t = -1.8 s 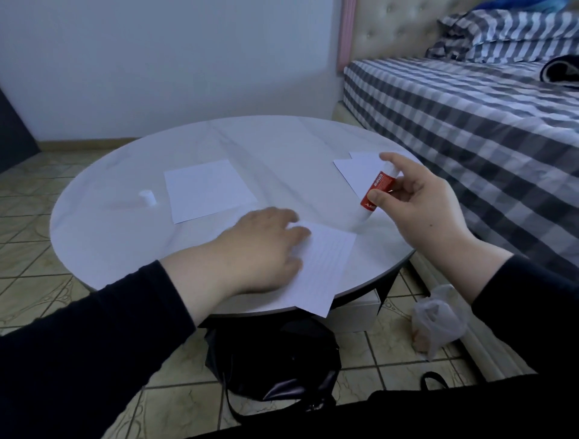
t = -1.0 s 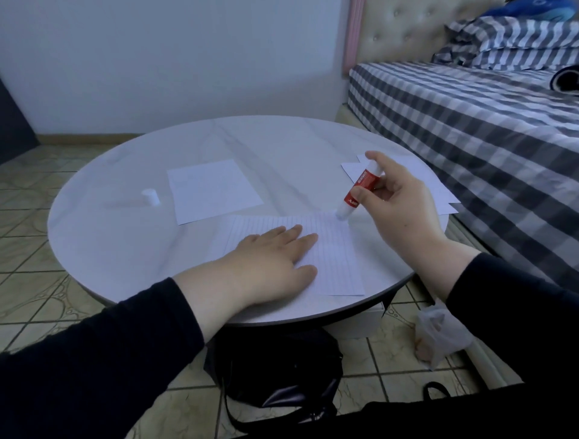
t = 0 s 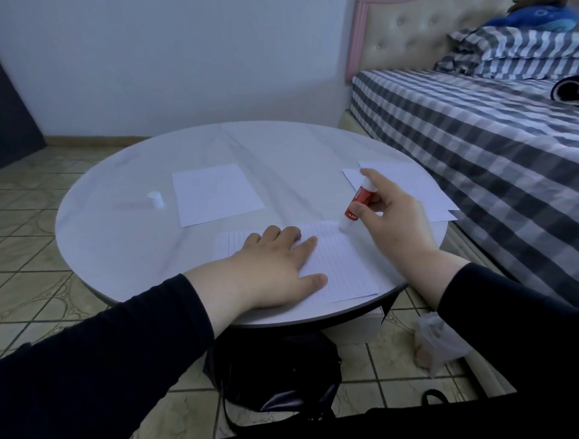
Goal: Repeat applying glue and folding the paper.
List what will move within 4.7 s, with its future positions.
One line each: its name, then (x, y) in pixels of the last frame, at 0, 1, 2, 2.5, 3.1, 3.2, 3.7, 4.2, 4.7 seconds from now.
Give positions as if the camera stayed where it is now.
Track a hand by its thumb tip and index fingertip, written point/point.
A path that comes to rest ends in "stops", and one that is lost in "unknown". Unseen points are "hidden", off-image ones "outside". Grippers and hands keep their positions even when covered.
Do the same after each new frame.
red and white glue stick: (359, 205) (355, 225) (376, 221) (366, 196) (337, 210) (338, 205) (342, 199) (332, 223) (350, 228)
lined paper sheet: (294, 262) (288, 260) (289, 267) (289, 267) (288, 262) (290, 260) (291, 250) stops
left hand: (324, 274)/(316, 233) (328, 263)/(305, 228) (322, 260)/(293, 227) (328, 271)/(325, 238) (318, 270)/(309, 231) (319, 267)/(308, 228) (317, 256)/(301, 221) (298, 243)/(300, 218) (300, 242)/(299, 218)
right hand: (354, 201)/(359, 167) (349, 225)/(347, 188) (368, 221)/(370, 186) (359, 195)/(368, 161) (333, 209)/(334, 175) (333, 207)/(334, 175) (337, 200)/(338, 168) (328, 223)/(326, 187) (344, 230)/(342, 192)

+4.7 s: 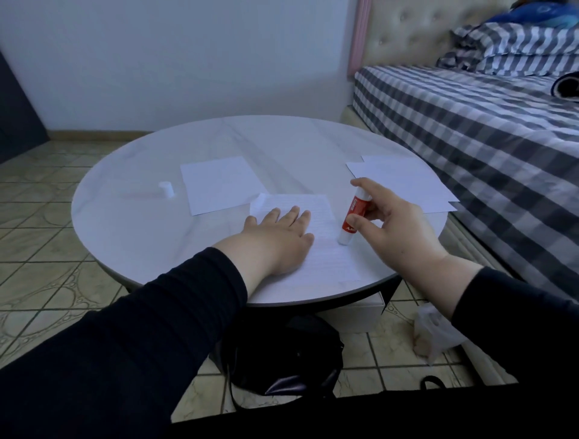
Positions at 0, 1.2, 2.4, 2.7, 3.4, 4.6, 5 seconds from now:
red and white glue stick: (355, 215) (375, 197) (334, 172) stops
lined paper sheet: (299, 239) (276, 247) (272, 239) (271, 249) stops
plain white paper sheet: (223, 184) (223, 184) (223, 184) (223, 184) (219, 182) (266, 148) (278, 199)
left hand: (307, 230)/(305, 208) (288, 244)/(304, 237) (285, 252)/(303, 221) (273, 228)/(282, 212) (199, 214)/(198, 208) (171, 135)/(157, 109) (236, 173)/(231, 138)
right hand: (349, 217)/(348, 181) (366, 201)/(394, 189) (330, 175)/(338, 166) (343, 170)/(349, 159) (218, 202)/(227, 177) (281, 155)/(274, 120) (306, 187)/(304, 151)

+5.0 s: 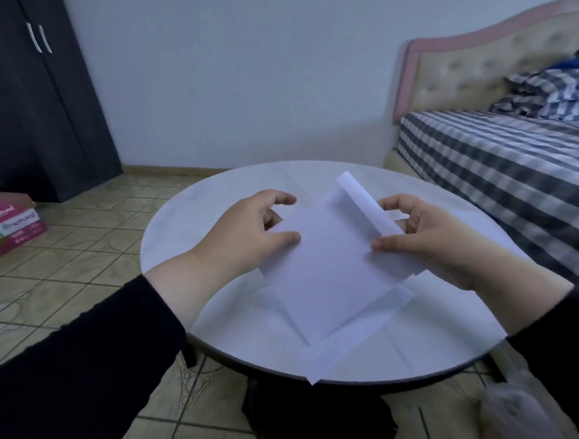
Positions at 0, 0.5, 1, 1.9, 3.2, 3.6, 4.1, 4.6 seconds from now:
lined paper sheet: (331, 342) (331, 342) (316, 414) (334, 334) (308, 262) (308, 262) (306, 305) (310, 305)
plain white paper sheet: (337, 258) (340, 264) (349, 306) (347, 291) (322, 302) (311, 321) (317, 272) (320, 267)
left hand: (299, 234)/(296, 198) (292, 248)/(299, 215) (296, 277)/(299, 249) (308, 334)/(307, 249) (255, 302)/(275, 296) (239, 276)/(260, 278) (263, 319)/(270, 295) (264, 369)/(276, 309)
right hand: (372, 254)/(369, 215) (388, 234)/(377, 192) (410, 256)/(385, 237) (400, 271)/(386, 251) (325, 376)/(303, 303) (307, 366)/(304, 330) (337, 277)/(338, 293) (346, 279)/(339, 275)

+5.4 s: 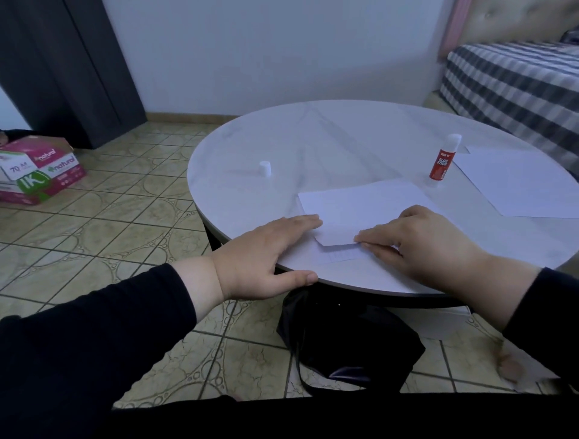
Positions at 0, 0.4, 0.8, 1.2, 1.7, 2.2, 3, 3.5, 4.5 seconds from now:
lined paper sheet: (342, 253) (342, 259) (354, 255) (356, 235) (358, 175) (397, 138) (391, 144) (399, 134) (389, 138)
plain white paper sheet: (366, 211) (360, 217) (361, 214) (376, 201) hidden hidden hidden hidden hidden
left hand: (315, 272)/(318, 219) (317, 280)/(322, 247) (323, 255)/(314, 241) (330, 227)/(326, 217) (335, 132)/(336, 134) (372, 43)/(361, 51) (368, 52)/(372, 16) (372, 46)/(378, 21) (363, 23)/(374, 12)
right hand: (369, 249)/(360, 244) (368, 252)/(354, 248) (369, 240)/(359, 239) (372, 227)/(365, 232) (394, 134)/(375, 145) (394, 42)/(397, 33) (396, 46)/(401, 48) (398, 39)/(404, 40) (392, 39)/(398, 26)

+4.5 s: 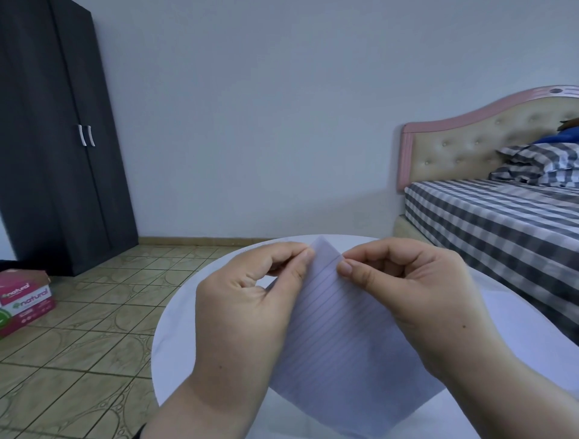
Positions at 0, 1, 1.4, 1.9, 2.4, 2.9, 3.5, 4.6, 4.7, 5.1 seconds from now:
lined paper sheet: (353, 348) (280, 295) (276, 289) (300, 316) (323, 326) (319, 335) (323, 387) (333, 403) stops
left hand: (311, 256)/(317, 254) (214, 222)/(211, 222) (211, 230)/(210, 233) (224, 253)/(228, 256) (251, 270)/(252, 274) (250, 276)/(247, 281) (262, 337)/(261, 338) (350, 416)/(353, 375) (349, 417)/(352, 376) (356, 431)/(352, 378)
right hand: (338, 267)/(341, 261) (372, 282)/(372, 288) (353, 291)/(358, 279) (370, 271)/(387, 284) (383, 269)/(402, 285) (378, 279)/(390, 287) (376, 335)/(370, 328) (385, 404)/(362, 372) (395, 419)/(368, 376) (387, 433)/(358, 391)

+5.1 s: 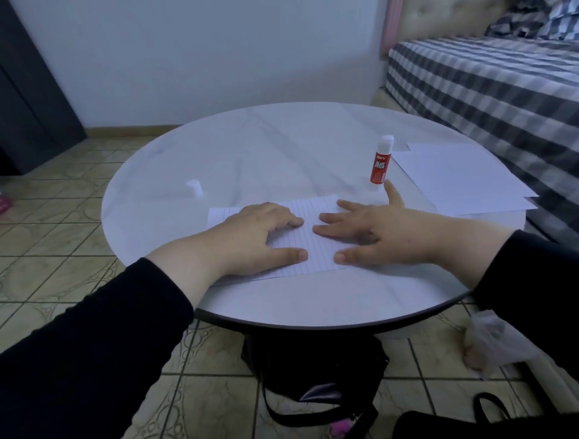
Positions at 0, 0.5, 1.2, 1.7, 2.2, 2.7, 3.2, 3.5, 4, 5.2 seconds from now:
lined paper sheet: (288, 237) (274, 239) (263, 241) (271, 238) (279, 237) (286, 237) (284, 238) (285, 237) (278, 237) (288, 234)
left hand: (307, 254)/(307, 218) (221, 282)/(246, 263) (209, 287)/(238, 266) (239, 231)/(233, 204) (243, 233)/(236, 204) (265, 237)/(262, 205) (297, 241)/(306, 212) (297, 242)/(306, 213) (306, 271)/(325, 251) (219, 225)/(234, 209)
right hand: (334, 251)/(312, 226) (323, 258)/(299, 245) (280, 272)/(258, 261) (273, 234)/(261, 232) (280, 218)/(282, 196) (312, 218)/(313, 193) (338, 251)/(322, 213) (332, 224)/(317, 201) (351, 246)/(329, 220) (300, 250)/(276, 234)

